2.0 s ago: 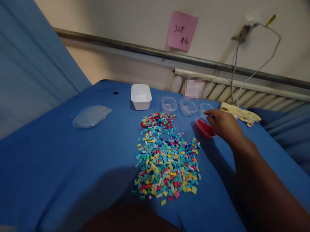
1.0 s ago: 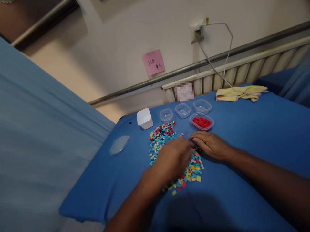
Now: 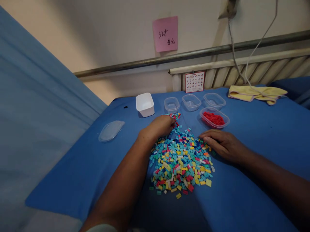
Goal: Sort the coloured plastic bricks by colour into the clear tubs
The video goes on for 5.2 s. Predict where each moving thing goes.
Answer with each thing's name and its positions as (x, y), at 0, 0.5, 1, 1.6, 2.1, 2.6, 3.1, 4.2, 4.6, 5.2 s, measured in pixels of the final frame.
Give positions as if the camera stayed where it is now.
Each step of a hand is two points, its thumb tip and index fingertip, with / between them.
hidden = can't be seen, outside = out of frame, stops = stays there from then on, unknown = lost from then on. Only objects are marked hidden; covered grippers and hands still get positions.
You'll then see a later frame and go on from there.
small red brick: hidden hidden (177, 121) (209, 105) hidden hidden hidden hidden hidden hidden
left hand: (171, 128)/(173, 128) (172, 125)/(175, 126) (174, 125)/(176, 126) (207, 110)/(210, 110) (176, 126)/(180, 128) (190, 116)/(190, 116) (170, 112)/(170, 112) (184, 122)/(183, 114) (196, 123)/(192, 114) (182, 127)/(181, 118)

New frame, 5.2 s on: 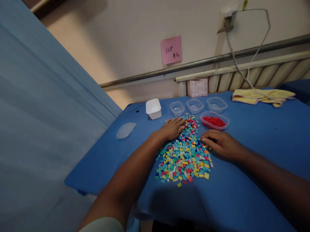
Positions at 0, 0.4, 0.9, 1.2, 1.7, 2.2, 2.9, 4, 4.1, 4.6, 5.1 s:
clear tub of red bricks: (215, 121) (215, 121) (214, 122) (221, 122) stops
pile of mixed coloured bricks: (185, 153) (185, 153) (186, 154) (187, 152) (186, 153) (186, 153) (179, 151) (182, 152) stops
left hand: (185, 127)/(185, 120) (187, 125)/(183, 118) (205, 135)/(199, 124) (186, 130)/(181, 120) (203, 138)/(197, 126) (195, 133)/(190, 123) (155, 127)/(161, 123) (165, 132)/(168, 133) (167, 132)/(170, 135) (169, 135)/(169, 137) (176, 132)/(177, 133)
right hand: (203, 140)/(202, 143) (205, 138)/(201, 137) (218, 130)/(217, 124) (220, 131)/(223, 131) (204, 149)/(197, 136) (198, 154)/(192, 138) (204, 160)/(195, 145) (197, 136)/(191, 134) (196, 127)/(191, 126) (194, 133)/(193, 135) (190, 134)/(189, 137)

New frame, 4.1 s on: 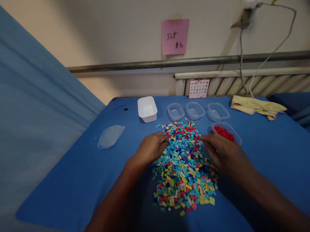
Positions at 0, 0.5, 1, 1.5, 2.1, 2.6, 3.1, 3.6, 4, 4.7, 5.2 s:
small red brick: hidden hidden hidden hidden hidden (192, 155) (198, 149) (217, 129) hidden hidden hidden
left hand: (166, 143)/(169, 146) (168, 146)/(167, 147) (180, 147)/(181, 148) (178, 144)/(182, 142) (181, 147)/(183, 145) (191, 155)/(191, 154) (187, 150)/(188, 149) (165, 135)/(166, 135) (163, 136)/(164, 137) (159, 139)/(161, 142) (160, 137)/(163, 137)
right hand: (204, 145)/(197, 141) (196, 145)/(194, 147) (195, 150)/(194, 153) (195, 152)/(188, 150) (192, 160)/(187, 159) (194, 159)/(191, 157) (201, 151)/(198, 149) (222, 136)/(218, 132) (201, 140)/(195, 134) (201, 142)/(195, 141) (202, 143)/(195, 139)

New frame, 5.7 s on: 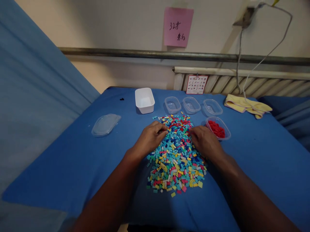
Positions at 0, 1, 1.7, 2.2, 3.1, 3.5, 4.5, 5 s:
left hand: (167, 132)/(168, 132) (181, 141)/(179, 139) (182, 139)/(180, 135) (181, 138)/(181, 136) (182, 140)/(187, 137) (163, 124)/(165, 121) (176, 132)/(174, 123) (159, 131)/(162, 128)
right hand: (192, 134)/(188, 132) (183, 138)/(184, 134) (181, 140)/(181, 136) (180, 139)/(180, 136) (187, 137)/(187, 133) (223, 126)/(222, 121) (173, 131)/(173, 121) (172, 149)/(172, 134)

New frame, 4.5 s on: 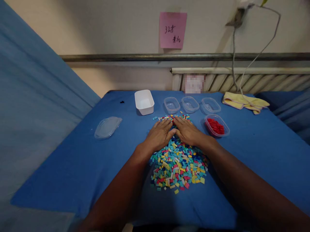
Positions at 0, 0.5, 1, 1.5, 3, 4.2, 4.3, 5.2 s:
left hand: (176, 132)/(174, 122) (160, 131)/(163, 128) (161, 132)/(163, 131) (156, 128)/(159, 125) (156, 131)/(159, 132) (165, 125)/(163, 127) (169, 126)/(165, 127) (192, 112)/(193, 112)
right hand: (174, 131)/(173, 121) (173, 148)/(173, 133) (175, 169)/(168, 157) (172, 178)/(169, 170) (173, 173)/(169, 170) (173, 171)/(169, 169) (172, 170)/(169, 169) (173, 167)/(171, 166)

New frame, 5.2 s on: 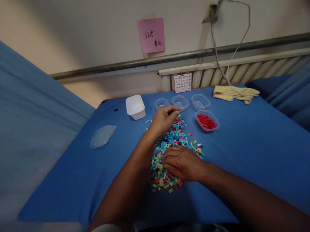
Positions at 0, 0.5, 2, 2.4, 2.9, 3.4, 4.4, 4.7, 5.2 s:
small red brick: hidden hidden hidden (164, 126) (168, 121) (212, 121) hidden hidden hidden
left hand: (178, 112)/(180, 112) (157, 130)/(159, 131) (162, 131)/(162, 132) (161, 131)/(163, 133) (167, 123)/(167, 122) (209, 122)/(212, 124) (167, 127)/(172, 127) (161, 127)/(163, 128) (160, 129)/(164, 128)
right hand: (164, 168)/(163, 167) (164, 170)/(162, 169) (165, 169)/(162, 168) (165, 169)/(162, 169) (164, 169)/(162, 168) (167, 166)/(171, 166) (165, 167)/(163, 166) stops

